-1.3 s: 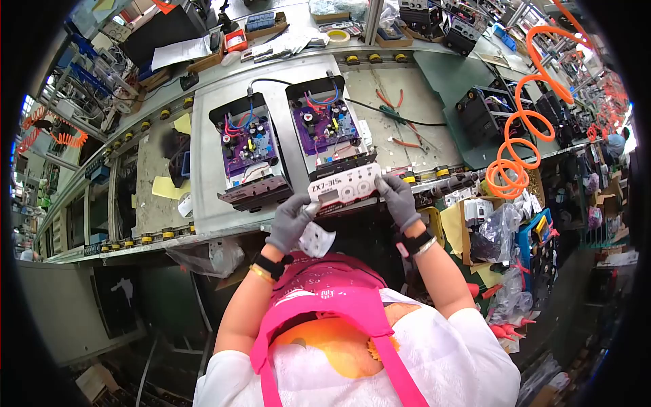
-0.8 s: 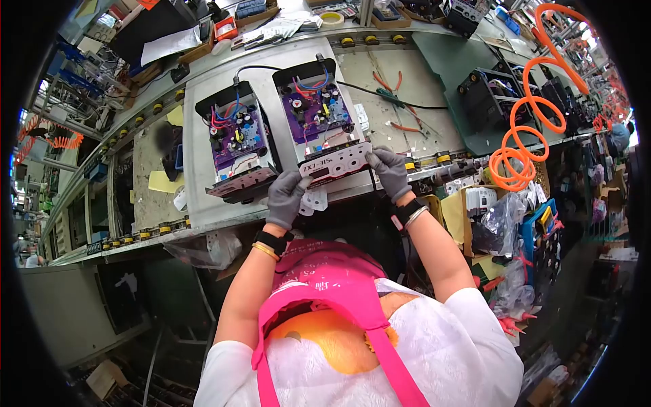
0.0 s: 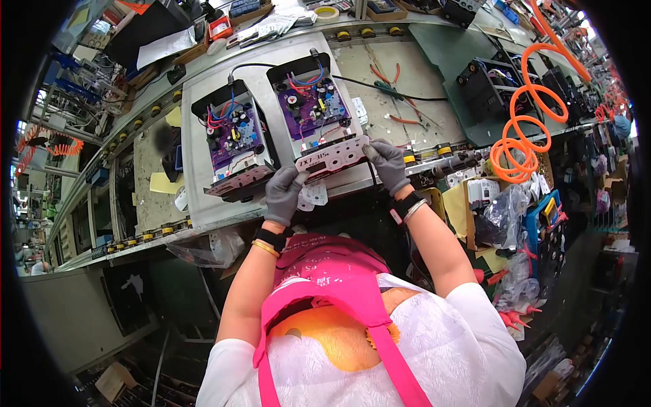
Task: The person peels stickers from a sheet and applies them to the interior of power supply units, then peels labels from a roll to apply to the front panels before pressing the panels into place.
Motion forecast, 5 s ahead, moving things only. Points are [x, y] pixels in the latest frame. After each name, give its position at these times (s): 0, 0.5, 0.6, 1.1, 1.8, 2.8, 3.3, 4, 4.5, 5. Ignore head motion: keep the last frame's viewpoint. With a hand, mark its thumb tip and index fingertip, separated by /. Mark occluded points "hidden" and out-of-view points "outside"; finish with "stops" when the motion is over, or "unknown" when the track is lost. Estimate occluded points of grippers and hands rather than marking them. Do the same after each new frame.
white label backing paper: [312, 194] [311, 195] [311, 195] [311, 194] [311, 193] [307, 196] [290, 223] hidden hidden hidden
left hand: [306, 175]/[304, 173] [306, 174]/[302, 174] [305, 173]/[302, 173] [305, 172]/[302, 172] [305, 168]/[297, 176] [305, 166]/[296, 172] [290, 179]/[284, 178] [209, 230]/[208, 232] [256, 222]/[256, 223] [279, 230]/[280, 233]
right hand: [365, 149]/[363, 148] [363, 149]/[362, 147] [363, 149]/[363, 147] [362, 148]/[361, 147] [360, 147]/[362, 148] [358, 148]/[366, 146] [382, 154]/[386, 156] [347, 220]/[353, 229] [417, 256]/[415, 258] [477, 312]/[477, 311]

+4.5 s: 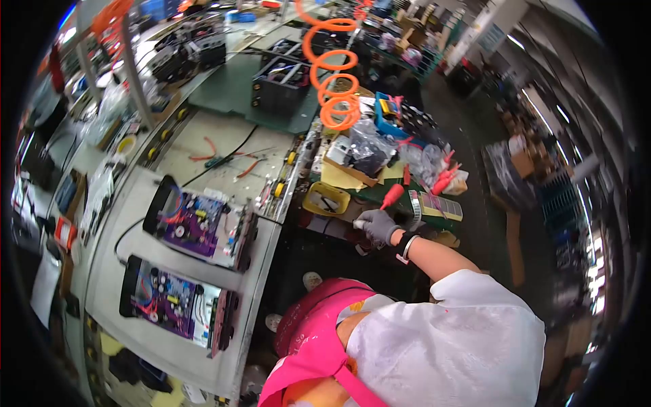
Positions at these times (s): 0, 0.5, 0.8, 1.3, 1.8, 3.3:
left hand: [252, 341]/[252, 342] [272, 324]/[274, 325] [274, 329]/[278, 331] [299, 315]/[302, 317] [346, 314]/[348, 316] [372, 286]/[368, 287]
right hand: [357, 224]/[357, 226] [424, 201]/[423, 201] [419, 233]/[419, 233] [409, 252]/[410, 248] [411, 231]/[413, 226] [415, 257]/[416, 254]

